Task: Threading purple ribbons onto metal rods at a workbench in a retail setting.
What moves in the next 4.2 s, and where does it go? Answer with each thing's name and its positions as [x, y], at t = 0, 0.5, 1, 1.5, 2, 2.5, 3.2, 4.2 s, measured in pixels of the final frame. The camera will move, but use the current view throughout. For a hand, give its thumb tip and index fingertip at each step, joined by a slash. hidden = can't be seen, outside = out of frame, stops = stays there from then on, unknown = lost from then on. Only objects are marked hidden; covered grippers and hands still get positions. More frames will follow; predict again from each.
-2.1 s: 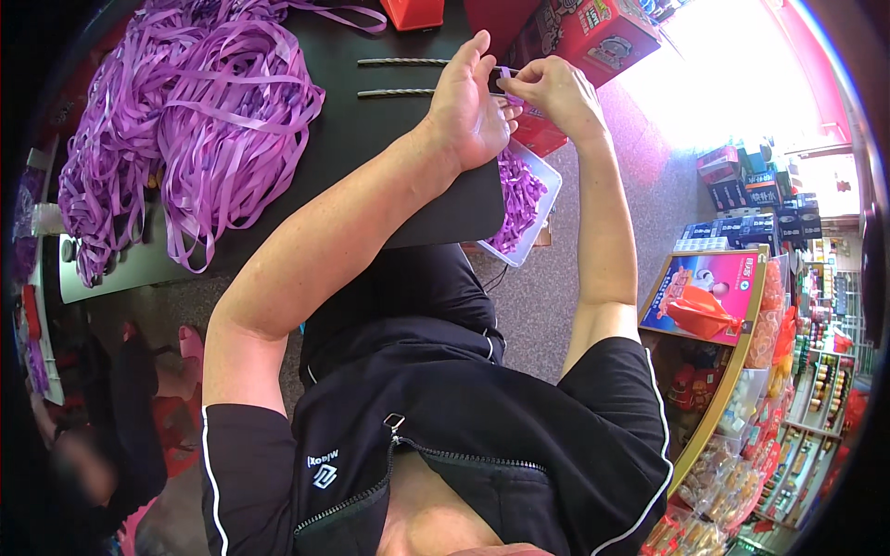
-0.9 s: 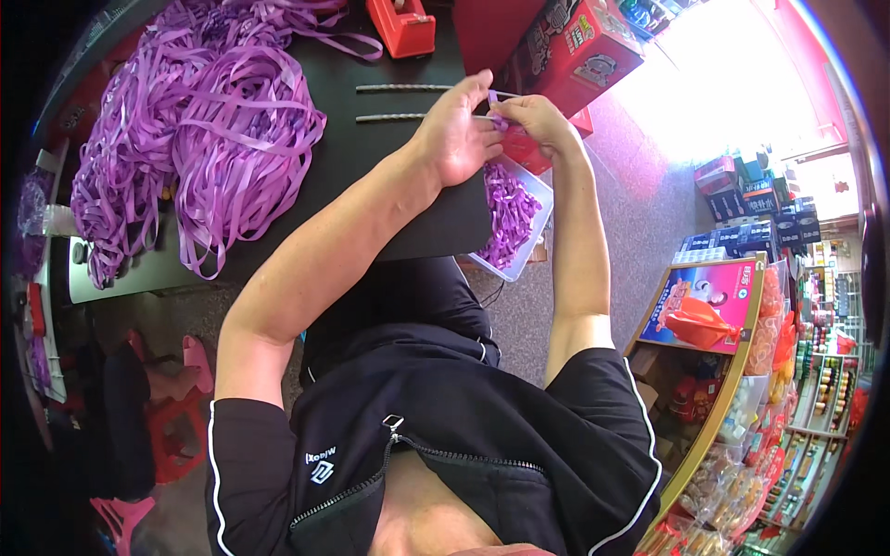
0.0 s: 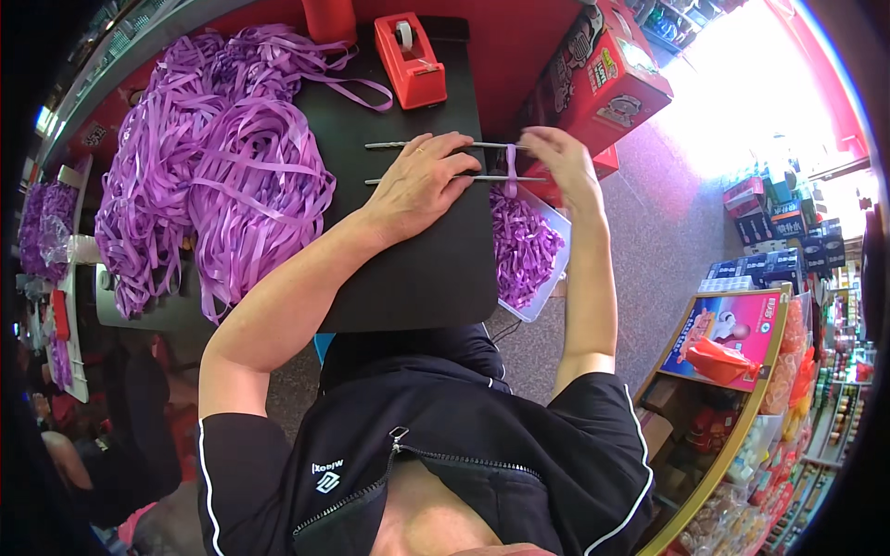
purple ribbon: [510, 170] [514, 164] [515, 166] [519, 168] [524, 167] [527, 168] [532, 161] hidden
right hand: [529, 139]/[527, 133] [512, 178]/[512, 188] [511, 141]/[508, 140] [539, 154]/[536, 161] [530, 168]/[530, 168] [534, 143]/[521, 142] [531, 174]/[529, 169] [558, 216]/[559, 209]

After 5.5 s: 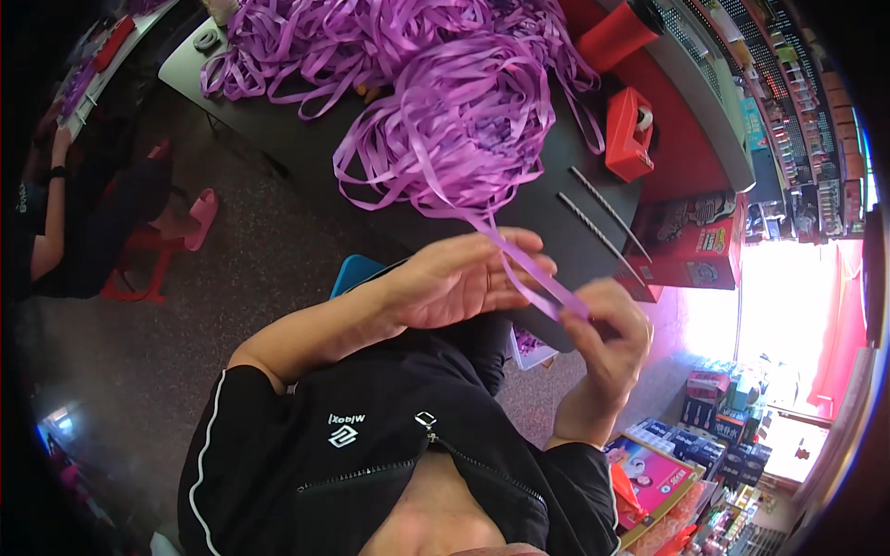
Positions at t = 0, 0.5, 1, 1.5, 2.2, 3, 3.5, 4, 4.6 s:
purple ribbon: [528, 274] [535, 338] [553, 374] [637, 343] [621, 266] [614, 252] [607, 251] [589, 253] [577, 248]
left hand: [499, 239]/[535, 244] [529, 287]/[547, 287] [553, 363]/[562, 354] [648, 320]/[653, 321] [646, 244]/[647, 239] [636, 242]/[631, 234] stops
right hand: [563, 322]/[574, 311] [599, 380]/[603, 369] [553, 375]/[568, 358] [642, 347]/[641, 345] [630, 261]/[630, 256] [623, 250]/[624, 238] [595, 250]/[595, 244] [565, 258]/[566, 254] [547, 257]/[546, 256]

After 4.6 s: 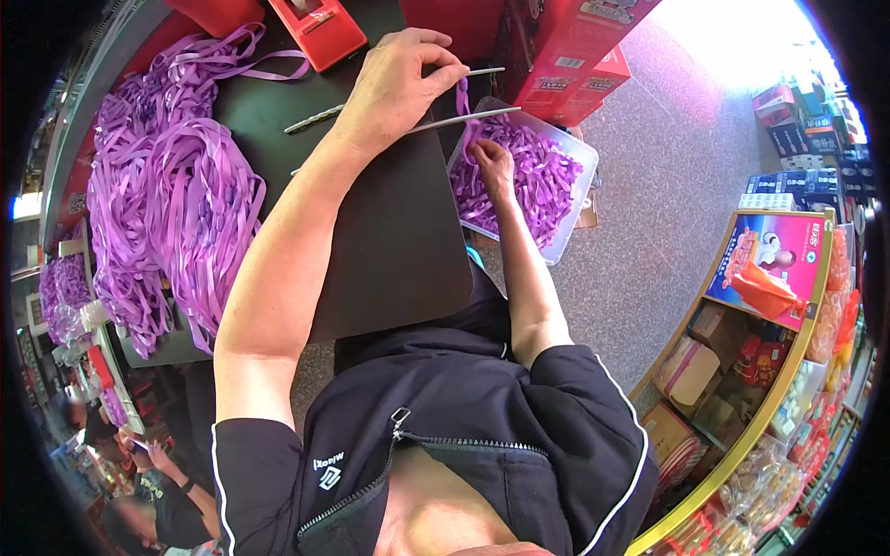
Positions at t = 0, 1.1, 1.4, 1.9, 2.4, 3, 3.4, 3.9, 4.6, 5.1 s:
right hand: [473, 145]/[475, 142] [481, 156]/[478, 150] [479, 154]/[483, 142] [451, 93]/[456, 74] [458, 93]/[458, 83] [475, 136]/[475, 128] [475, 145]/[475, 139] [478, 128]/[472, 127] [462, 158]/[466, 158] [459, 192]/[459, 183]

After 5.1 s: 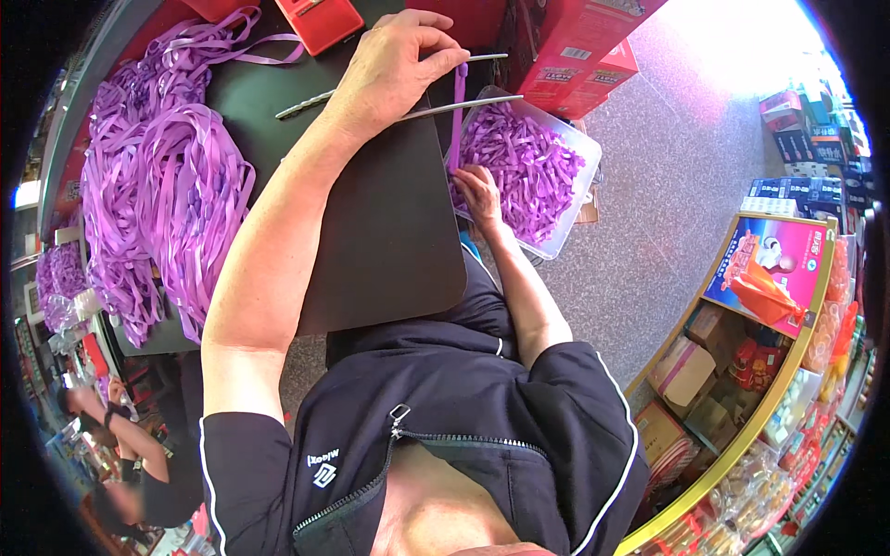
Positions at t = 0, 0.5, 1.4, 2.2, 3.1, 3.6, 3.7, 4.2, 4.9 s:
purple ribbon: [456, 125] [474, 155] [592, 173] [556, 211] [532, 208] [554, 208] [558, 210] [538, 215] [536, 207]
left hand: [460, 56]/[450, 48] [457, 49]/[448, 49] [476, 47]/[464, 45] [489, 45]/[475, 43] [484, 44]/[467, 45] [483, 42]/[468, 44] [483, 41]/[469, 42] [474, 44]/[466, 43] [469, 43]/[457, 50]
right hand: [456, 182]/[457, 173] [489, 258]/[491, 250] [731, 372]/[705, 335] [627, 446]/[626, 401] [557, 356]/[554, 345] [592, 449]/[592, 407] [596, 459]/[593, 406] [576, 400]/[567, 364] [570, 366]/[563, 346]

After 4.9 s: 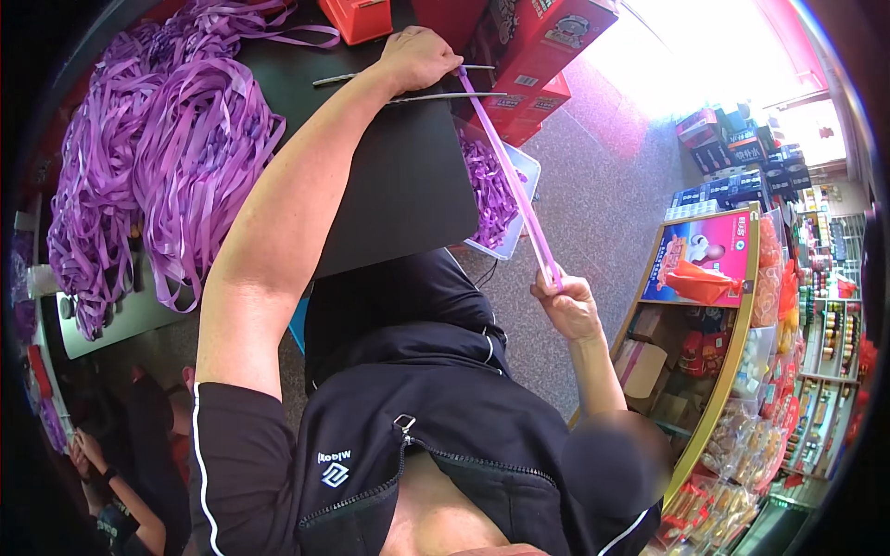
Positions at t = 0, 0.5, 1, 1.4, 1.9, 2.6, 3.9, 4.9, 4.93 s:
purple ribbon: [513, 178] [537, 129] [474, 21] [448, 53] [465, 105] [486, 133] [490, 128] [487, 100] [499, 110]
left hand: [458, 61]/[444, 68] [458, 62]/[445, 68] [452, 72]/[449, 74] [442, 81]/[445, 74] stops
right hand: [560, 307]/[549, 293] [647, 182]/[633, 155] outside outside [430, 124]/[422, 127] [522, 206]/[513, 204] [522, 197]/[520, 186] [569, 86]/[547, 79] [570, 123]/[549, 116]

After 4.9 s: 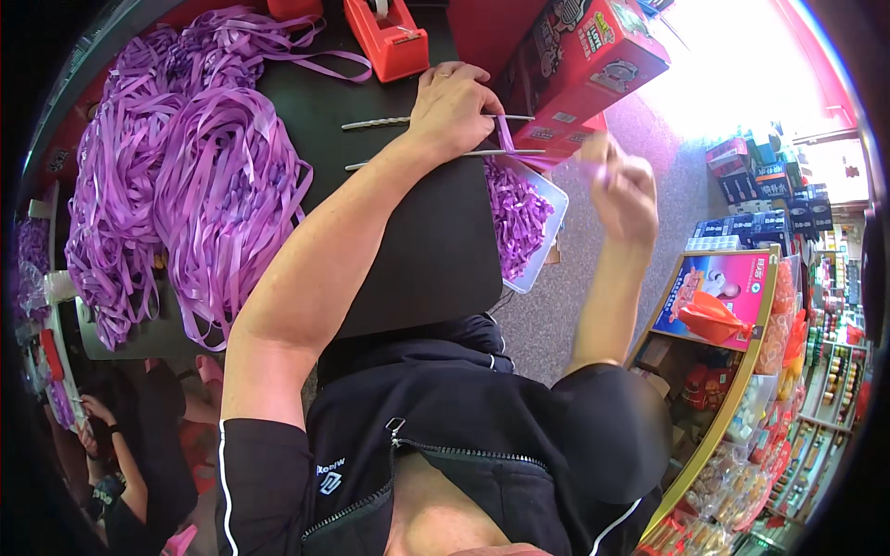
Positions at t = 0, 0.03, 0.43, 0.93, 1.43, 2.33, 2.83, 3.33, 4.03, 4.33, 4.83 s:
purple ribbon: [526, 157] [537, 169] [513, 186] [520, 191] [520, 140] [499, 120] [503, 137] [496, 140] [506, 136] [502, 134] [508, 150]
right hand: [613, 163]/[591, 150] [607, 204]/[587, 190] [529, 264]/[525, 258] [538, 278]/[540, 263] [565, 136]/[558, 118] [489, 70]/[477, 68] [495, 127]/[478, 129] [488, 176]/[491, 167] [518, 171]/[518, 163] [507, 170]/[508, 158] [517, 153]/[510, 157]

